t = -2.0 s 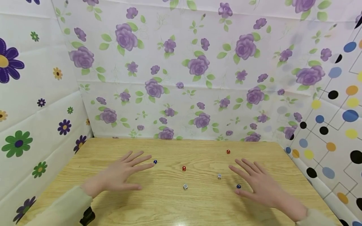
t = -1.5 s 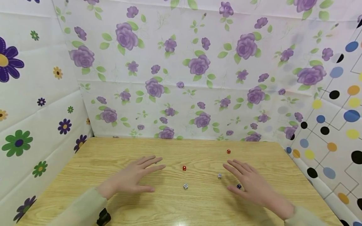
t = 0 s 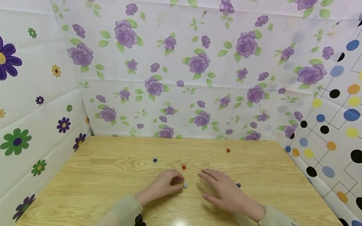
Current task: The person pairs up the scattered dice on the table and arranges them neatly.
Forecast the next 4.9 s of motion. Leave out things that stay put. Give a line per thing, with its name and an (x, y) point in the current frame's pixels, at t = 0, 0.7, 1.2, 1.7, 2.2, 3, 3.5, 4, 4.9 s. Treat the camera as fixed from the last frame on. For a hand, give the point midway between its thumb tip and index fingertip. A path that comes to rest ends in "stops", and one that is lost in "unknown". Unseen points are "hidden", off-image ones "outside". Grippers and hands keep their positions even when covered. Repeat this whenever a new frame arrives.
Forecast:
white die: (186, 185) (185, 185) (184, 188) (185, 195) (185, 201) (186, 202) stops
left hand: (182, 183) (183, 184) (182, 187) (183, 195) (183, 200) stops
right hand: (197, 182) (194, 182) (193, 182) (191, 190) (187, 195) (186, 199) (185, 201) (184, 202) (210, 171)

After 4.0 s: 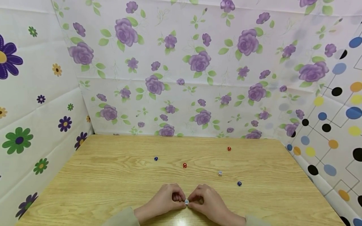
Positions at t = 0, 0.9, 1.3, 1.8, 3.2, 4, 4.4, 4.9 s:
white die: (220, 173) (220, 173) (220, 173) (220, 172) (200, 186) (191, 199) (191, 200) (191, 202)
right hand: (185, 200) (211, 169) (215, 169) (217, 172) (198, 185) (189, 198) (188, 199) (188, 201)

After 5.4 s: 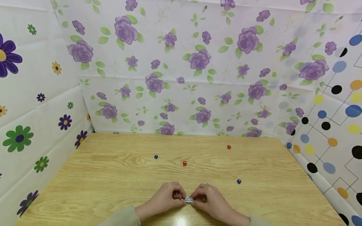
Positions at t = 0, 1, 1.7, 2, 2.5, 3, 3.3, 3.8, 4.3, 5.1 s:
left hand: (184, 199) (184, 197) (183, 197) (183, 197) (183, 196) (177, 167) (180, 161) (183, 162) (182, 162) (182, 167)

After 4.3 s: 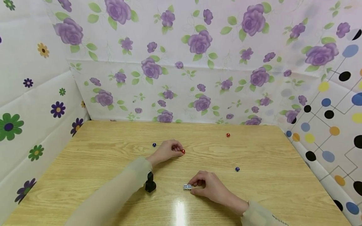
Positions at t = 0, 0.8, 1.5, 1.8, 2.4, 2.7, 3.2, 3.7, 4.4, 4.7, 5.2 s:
red die: (183, 152) (182, 156) (184, 167) (184, 173) (185, 175) stops
left hand: (181, 151) (180, 157) (181, 167) (182, 172) stops

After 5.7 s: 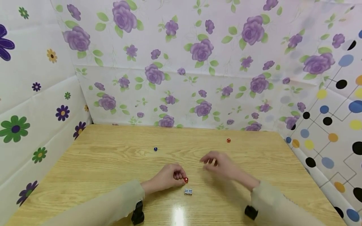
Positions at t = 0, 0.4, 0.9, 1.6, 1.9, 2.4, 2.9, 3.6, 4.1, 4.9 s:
red die: (228, 141) (228, 141) (228, 140) (229, 141) (229, 140) (223, 144) (207, 158) (195, 172) (192, 179) (191, 180)
right hand: (200, 162) (220, 133) (225, 139) (225, 141) (225, 139) (219, 145) (203, 159) (193, 172) (190, 178) (188, 179)

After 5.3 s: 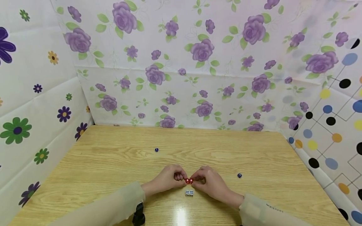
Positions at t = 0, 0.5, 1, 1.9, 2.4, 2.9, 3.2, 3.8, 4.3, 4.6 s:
left hand: (184, 180) (184, 180) (184, 180) (182, 176) (165, 149) (156, 145) (156, 148) stops

